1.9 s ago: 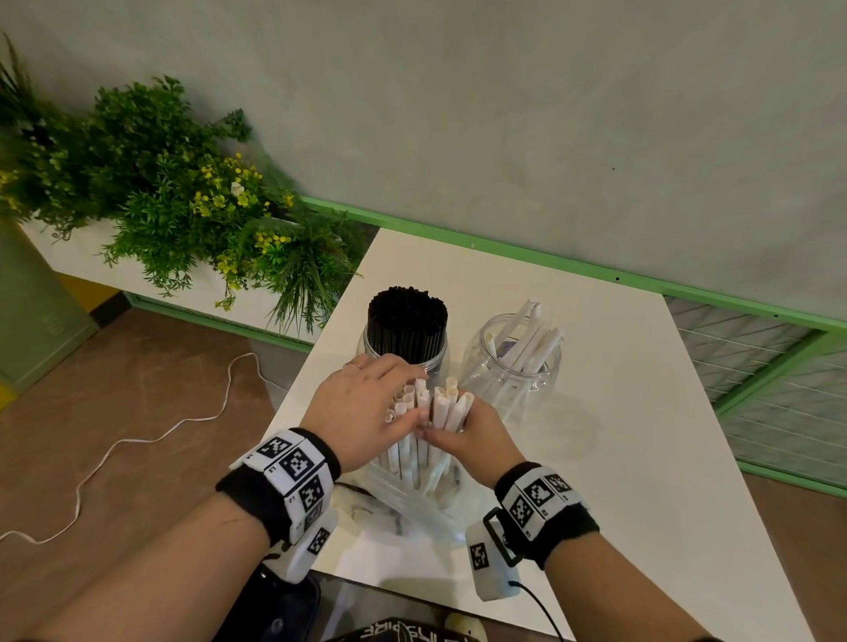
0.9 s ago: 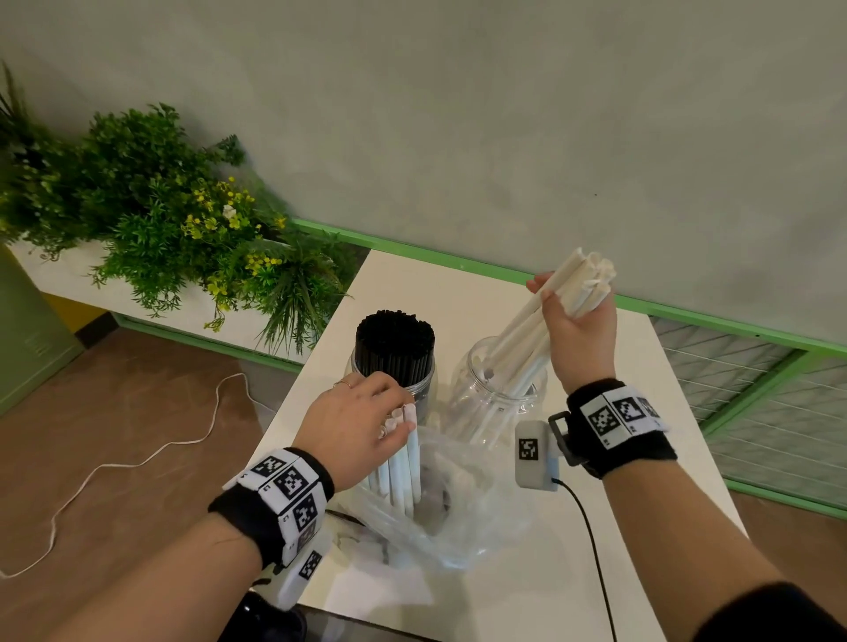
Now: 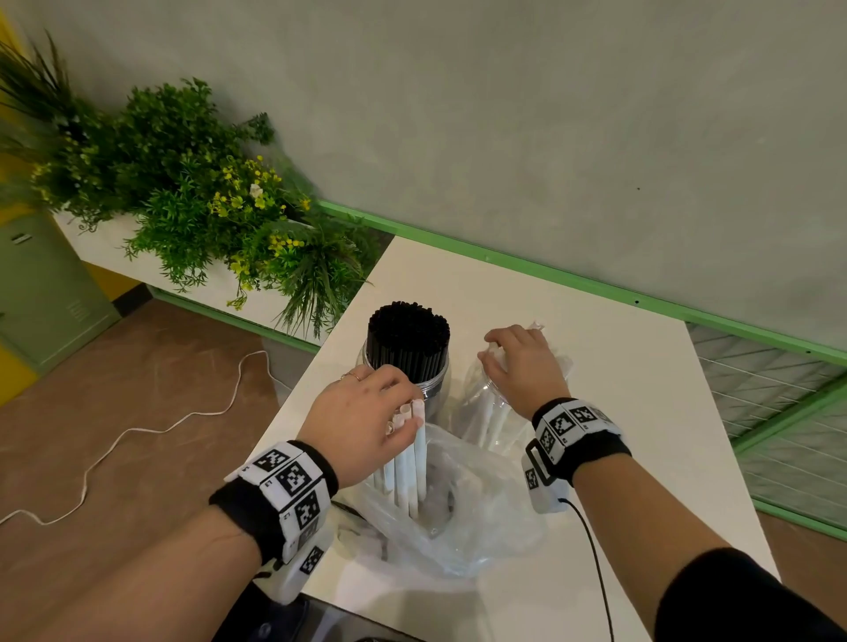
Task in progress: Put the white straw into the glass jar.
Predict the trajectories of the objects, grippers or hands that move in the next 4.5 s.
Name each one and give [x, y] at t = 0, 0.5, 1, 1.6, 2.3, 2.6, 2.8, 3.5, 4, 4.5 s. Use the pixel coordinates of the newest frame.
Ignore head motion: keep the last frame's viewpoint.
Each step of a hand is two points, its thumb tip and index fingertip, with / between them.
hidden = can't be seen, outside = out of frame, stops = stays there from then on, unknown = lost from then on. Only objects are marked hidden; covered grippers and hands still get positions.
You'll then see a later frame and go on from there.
large bundle of white wrapped straws: [405, 463] [405, 462] [404, 462] [403, 461] [404, 458] [398, 449] [392, 455] [387, 469] [384, 475] [381, 469]
small bunch of white wrapped straws: [498, 397] [503, 394] [506, 382] [507, 381] hidden hidden hidden hidden hidden hidden
left hand: [417, 417]/[414, 408] [417, 418]/[415, 409] [416, 420]/[414, 411] [417, 417]/[414, 408] [422, 416]/[416, 404] [414, 416]/[414, 380] [402, 425]/[399, 372] [394, 419]/[397, 401] [402, 427]/[413, 408] [397, 418]/[402, 407]
right hand: [485, 352]/[488, 345] [511, 359]/[522, 355] [531, 330]/[534, 322] [524, 313]/[527, 317] [466, 354]/[456, 342] [380, 453]/[402, 388] [393, 441]/[402, 411] [405, 431]/[422, 388] [399, 440]/[406, 425] [437, 423]/[439, 392]

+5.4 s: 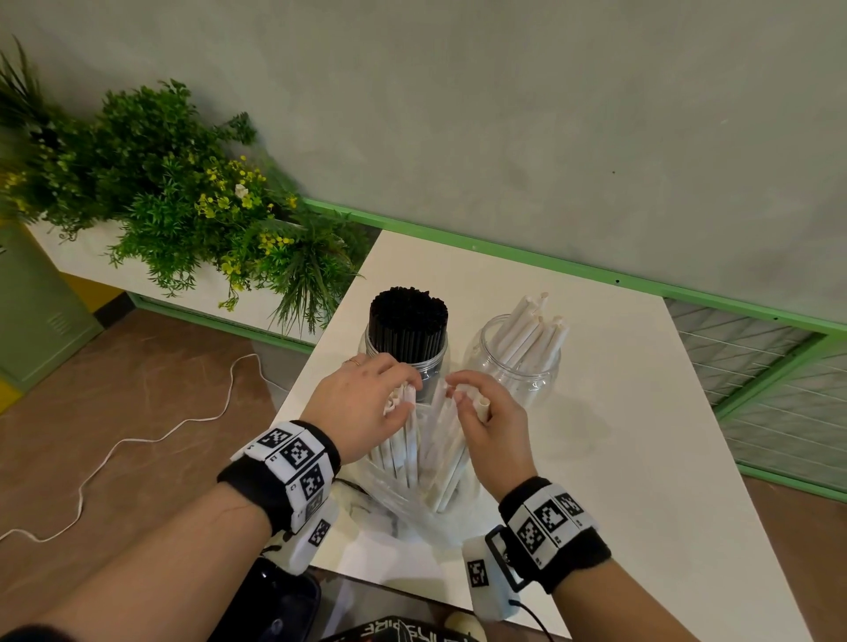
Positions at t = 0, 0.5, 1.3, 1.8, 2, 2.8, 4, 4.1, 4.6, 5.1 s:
small bunch of white wrapped straws: [453, 447] [429, 451] [457, 446] [435, 444] [445, 433] [544, 360] [520, 338] [513, 350] [507, 366] [523, 363]
right hand: [461, 396]/[451, 379] [418, 403]/[408, 379] [464, 391]/[457, 378] [428, 392]/[423, 372] [449, 381]/[445, 357] [615, 308]/[634, 292] [560, 295]/[558, 284] [540, 300]/[536, 292] [509, 329]/[515, 310] [545, 334]/[544, 327]

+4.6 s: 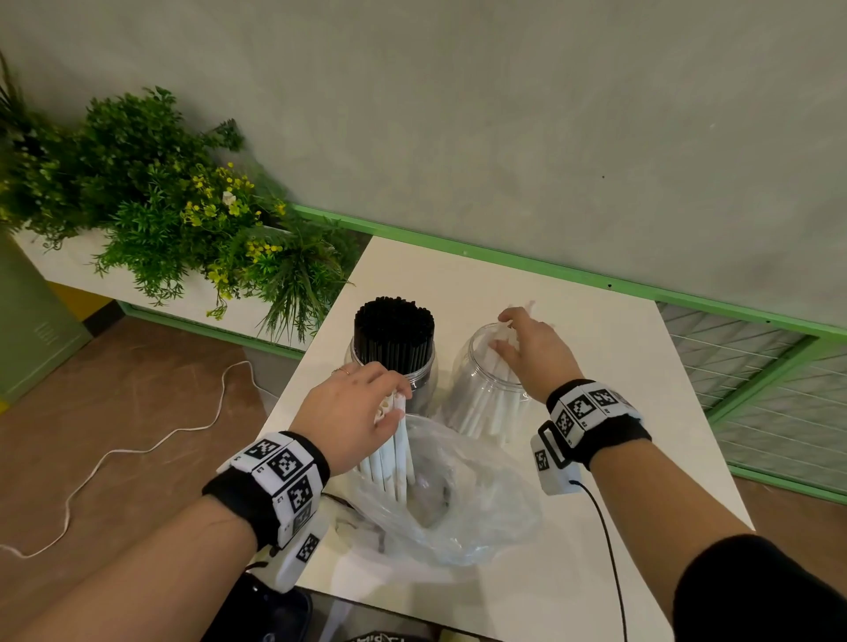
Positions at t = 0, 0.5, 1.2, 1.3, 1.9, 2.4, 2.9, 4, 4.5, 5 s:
large bundle of white wrapped straws: [389, 454] [390, 456] [389, 455] [390, 453] [395, 447] [403, 451] stops
small bunch of white wrapped straws: [495, 377] [511, 374] [510, 372] [510, 372] [519, 368] hidden hidden hidden hidden hidden
left hand: [398, 409]/[403, 401] [399, 411]/[404, 403] [397, 412]/[403, 404] [398, 409]/[405, 402] [406, 403]/[408, 395] [410, 404]/[411, 395] stops
right hand: [496, 340]/[503, 320] [533, 344]/[532, 337] [537, 334]/[544, 329] [540, 342]/[538, 333] [550, 329]/[561, 318] [525, 370]/[520, 364] [513, 329]/[504, 308] [489, 323]/[504, 310] [474, 339]/[475, 315] [485, 320]/[483, 306]

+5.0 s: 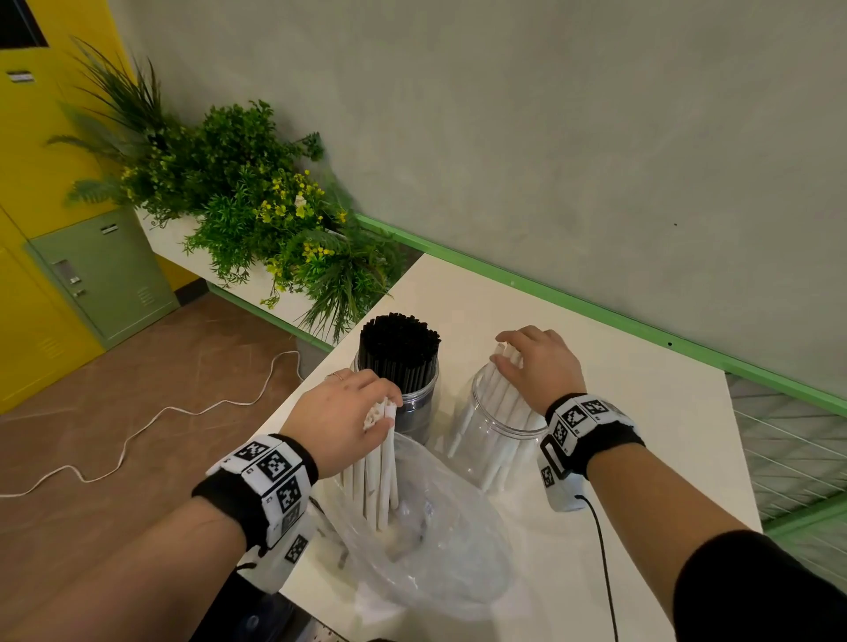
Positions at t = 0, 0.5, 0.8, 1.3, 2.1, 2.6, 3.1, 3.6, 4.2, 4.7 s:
large bundle of white wrapped straws: [372, 469] [372, 469] [369, 470] [369, 472] [368, 467] [366, 465] [366, 471] [365, 473] [354, 472] [345, 470]
left hand: [390, 418]/[398, 407] [390, 417]/[398, 405] [387, 418]/[397, 408] [385, 421]/[393, 412] [385, 420]/[394, 402] [376, 436]/[374, 393] [371, 440]/[378, 399] [375, 436]/[384, 403] [376, 430]/[368, 408] [363, 424]/[356, 410]
right hand: [497, 354]/[499, 340] [489, 353]/[501, 341] [508, 361]/[522, 327] [505, 364]/[514, 351] [463, 382]/[478, 336] [376, 459]/[386, 411] [371, 443]/[379, 401] [377, 443]/[383, 399] [376, 439]/[379, 384] [394, 428]/[394, 404]

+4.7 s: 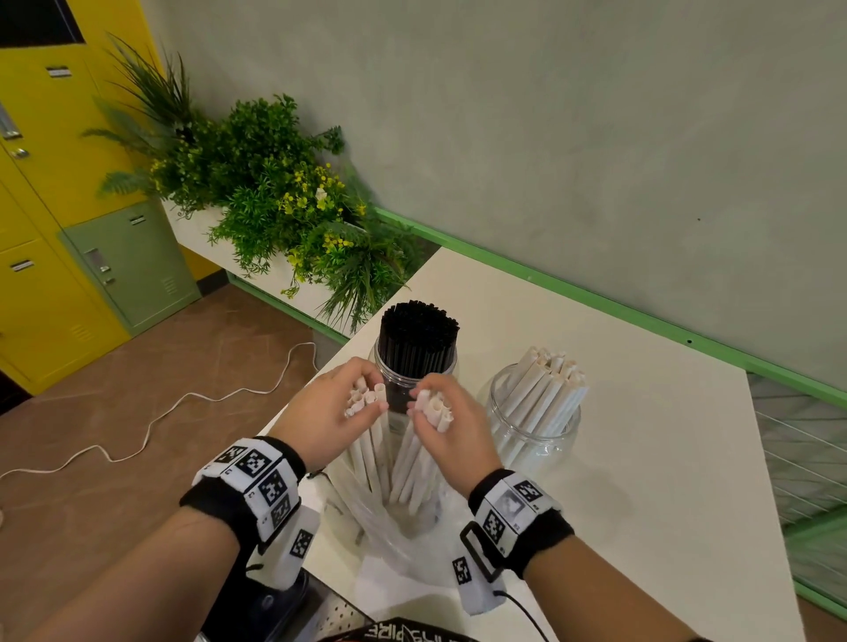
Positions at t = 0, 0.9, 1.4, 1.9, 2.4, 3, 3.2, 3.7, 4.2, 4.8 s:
small bunch of white wrapped straws: [418, 454] [434, 468] [459, 427] [614, 337] [585, 368] [552, 370] [540, 372] [525, 401] [532, 404] [535, 403]
right hand: [413, 410]/[414, 386] [447, 429]/[446, 414] [496, 374]/[503, 352] [698, 307]/[740, 285] [637, 334]/[642, 306] [595, 320]/[596, 297] [573, 327]/[569, 307] [540, 367]/[536, 352] [568, 383]/[560, 368] [567, 369]/[569, 358]

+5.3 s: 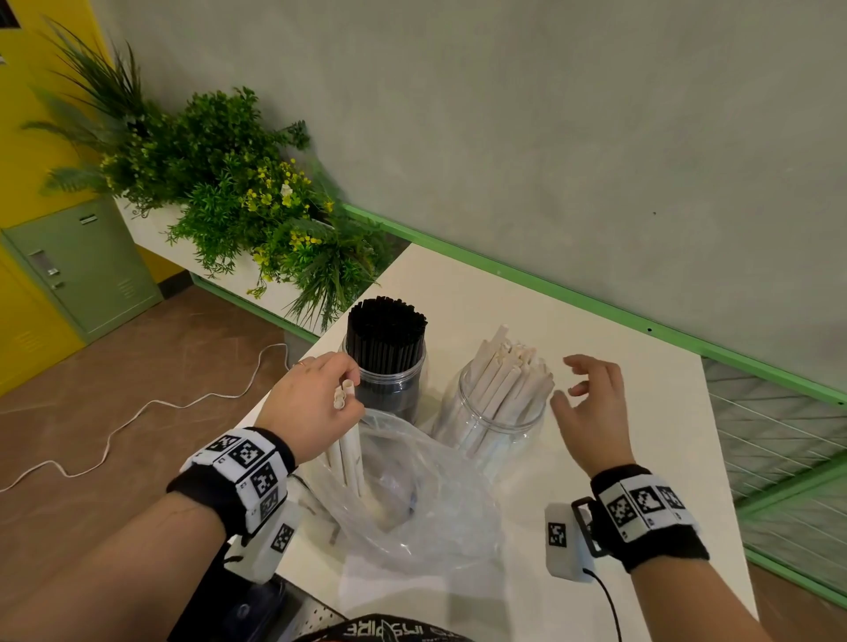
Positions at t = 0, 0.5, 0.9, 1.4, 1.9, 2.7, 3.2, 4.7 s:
right hand: [559, 391]/[563, 360] [551, 351]/[557, 345] [551, 369]/[550, 353] [493, 359]/[490, 353] [482, 376]/[482, 349] [490, 367]/[506, 323] [497, 379]/[492, 351] [350, 407]/[351, 397]

